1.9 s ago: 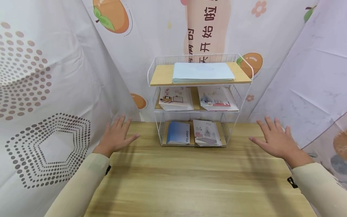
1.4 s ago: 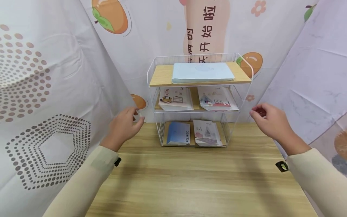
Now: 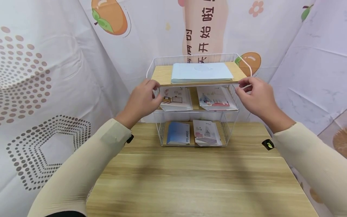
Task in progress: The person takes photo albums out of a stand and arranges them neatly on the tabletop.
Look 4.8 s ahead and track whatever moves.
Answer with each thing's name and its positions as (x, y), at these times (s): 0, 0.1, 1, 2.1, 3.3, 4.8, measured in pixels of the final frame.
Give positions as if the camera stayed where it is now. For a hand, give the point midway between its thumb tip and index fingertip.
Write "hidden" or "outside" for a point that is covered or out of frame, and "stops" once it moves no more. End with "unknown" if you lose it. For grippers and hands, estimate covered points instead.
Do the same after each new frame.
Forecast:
light blue whale photo albums: (201, 72) (201, 72) (200, 72) (200, 73) (201, 81) (191, 118)
left hand: (158, 91) (159, 88) (171, 73) (173, 76) (170, 88) (162, 129)
right hand: (238, 85) (236, 85) (231, 72) (228, 75) (230, 85) (217, 131)

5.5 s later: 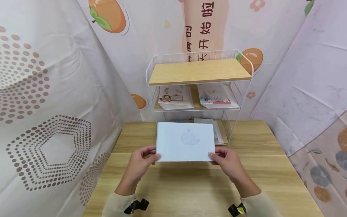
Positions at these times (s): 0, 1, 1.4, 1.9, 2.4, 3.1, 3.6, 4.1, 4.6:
light blue whale photo albums: (185, 142) (174, 164) (168, 170) (156, 171) (147, 171) (139, 169) (135, 169) (133, 169) (129, 169)
left hand: (158, 153) (149, 175) (142, 182) (130, 184) (120, 184) (111, 182) (107, 181) (103, 181) (100, 182)
right hand: (209, 155) (193, 178) (186, 184) (173, 184) (163, 185) (154, 186) (149, 186) (156, 181) (171, 186)

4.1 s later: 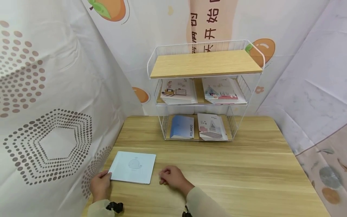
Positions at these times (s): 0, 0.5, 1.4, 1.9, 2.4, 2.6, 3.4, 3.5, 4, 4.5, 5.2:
light blue whale photo albums: (133, 167) (130, 165) (125, 166) (125, 174) stops
left hand: (105, 175) (102, 176) (102, 178) (108, 175) (119, 160) (121, 155) (133, 138) (135, 136) (148, 125) (154, 118) (159, 105)
right hand: (158, 177) (173, 183) (178, 187) (178, 182) (183, 167) (183, 162) (186, 140) (188, 137) (192, 123) (192, 114) (192, 104)

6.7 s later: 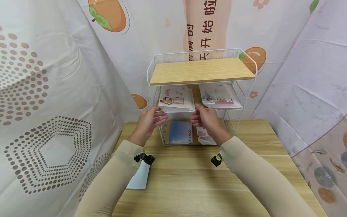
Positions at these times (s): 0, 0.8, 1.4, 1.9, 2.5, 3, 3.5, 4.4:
white photo albums with furniture drawing: (177, 99) (177, 102) (177, 102) (177, 106) (176, 114) (178, 122) (177, 131) (174, 158)
left hand: (158, 107) (159, 107) (162, 107) (162, 115) (161, 127) (163, 135) (161, 146) (159, 171)
right hand: (194, 109) (193, 111) (189, 110) (189, 117) (189, 128) (191, 138) (190, 149) (186, 174)

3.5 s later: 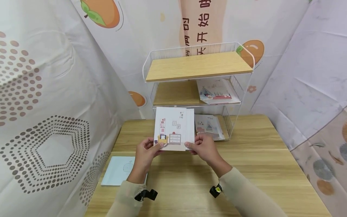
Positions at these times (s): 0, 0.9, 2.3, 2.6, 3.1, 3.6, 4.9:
white photo albums with furniture drawing: (175, 128) (173, 154) (163, 169) stops
left hand: (159, 144) (158, 168) (147, 182) (146, 181) (146, 183) (145, 183) (143, 182)
right hand: (188, 146) (185, 171) (174, 184) stops

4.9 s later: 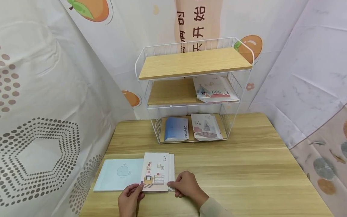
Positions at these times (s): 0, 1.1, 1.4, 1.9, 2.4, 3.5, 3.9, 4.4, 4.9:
left hand: (138, 186) (137, 176) (140, 170) (148, 159) (157, 147) (172, 129) (179, 123) (184, 115) (186, 105)
right hand: (170, 188) (172, 185) (174, 180) (179, 169) (183, 157) (192, 138) (196, 132) (200, 124) (205, 114)

